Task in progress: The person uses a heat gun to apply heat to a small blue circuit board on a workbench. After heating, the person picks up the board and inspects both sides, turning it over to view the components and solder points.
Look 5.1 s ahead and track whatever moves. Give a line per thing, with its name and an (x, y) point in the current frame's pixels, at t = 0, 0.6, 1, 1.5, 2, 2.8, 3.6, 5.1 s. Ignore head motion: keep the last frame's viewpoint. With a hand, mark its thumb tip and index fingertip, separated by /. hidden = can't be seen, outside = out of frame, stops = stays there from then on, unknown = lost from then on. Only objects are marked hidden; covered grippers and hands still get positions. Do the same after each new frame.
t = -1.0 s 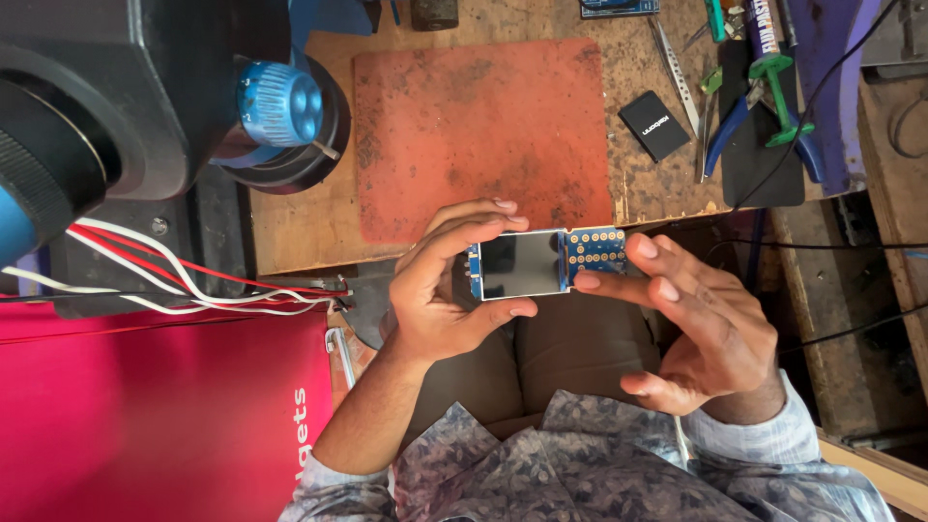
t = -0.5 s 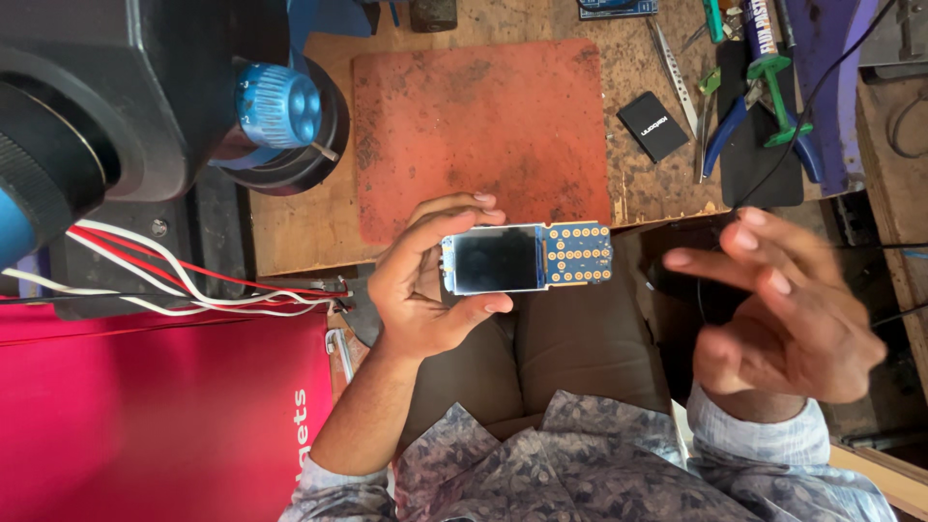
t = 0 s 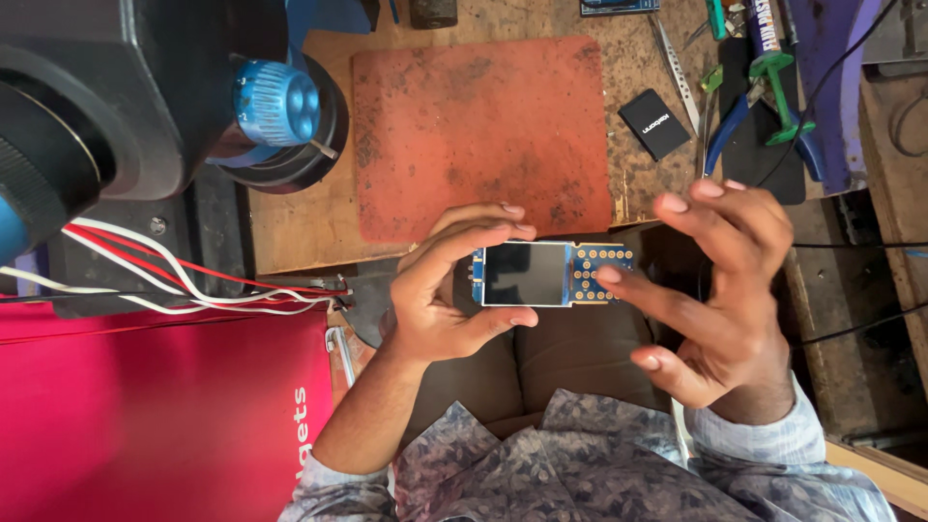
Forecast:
small blue phone circuit board with screen: (551, 274) (531, 268) (533, 272) (555, 291) (531, 274) (510, 198) (524, 199) (529, 203)
left hand: (537, 320)/(508, 227) (516, 313)/(485, 221) (513, 315)/(485, 222) (541, 331)/(520, 235) (506, 313)/(483, 220) (508, 230)/(475, 176) (504, 225)/(489, 169) (505, 217)/(489, 183)
right hand: (640, 353)/(616, 274) (658, 354)/(610, 271) (667, 258)/(685, 259) (636, 356)/(595, 273) (663, 332)/(641, 262) (619, 245)/(644, 216) (565, 219)/(573, 169) (580, 205)/(587, 180)

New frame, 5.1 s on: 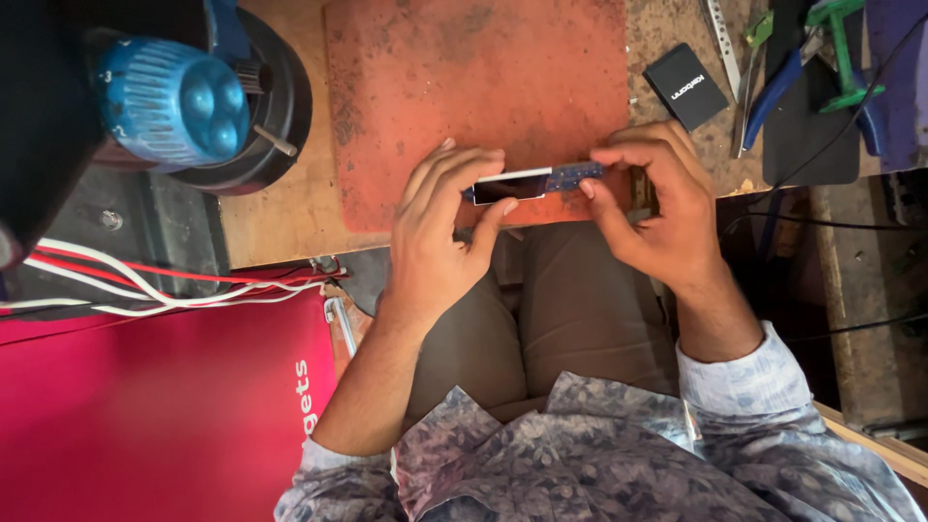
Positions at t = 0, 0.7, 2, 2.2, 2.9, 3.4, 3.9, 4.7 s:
left hand: (508, 198)/(490, 160) (520, 214)/(497, 176) stops
right hand: (594, 182)/(604, 154) (611, 204)/(610, 143) (585, 230)/(565, 199) (583, 230)/(562, 201) (596, 223)/(568, 196) (586, 218)/(582, 196) (585, 226)/(571, 199) (584, 234)/(568, 200)

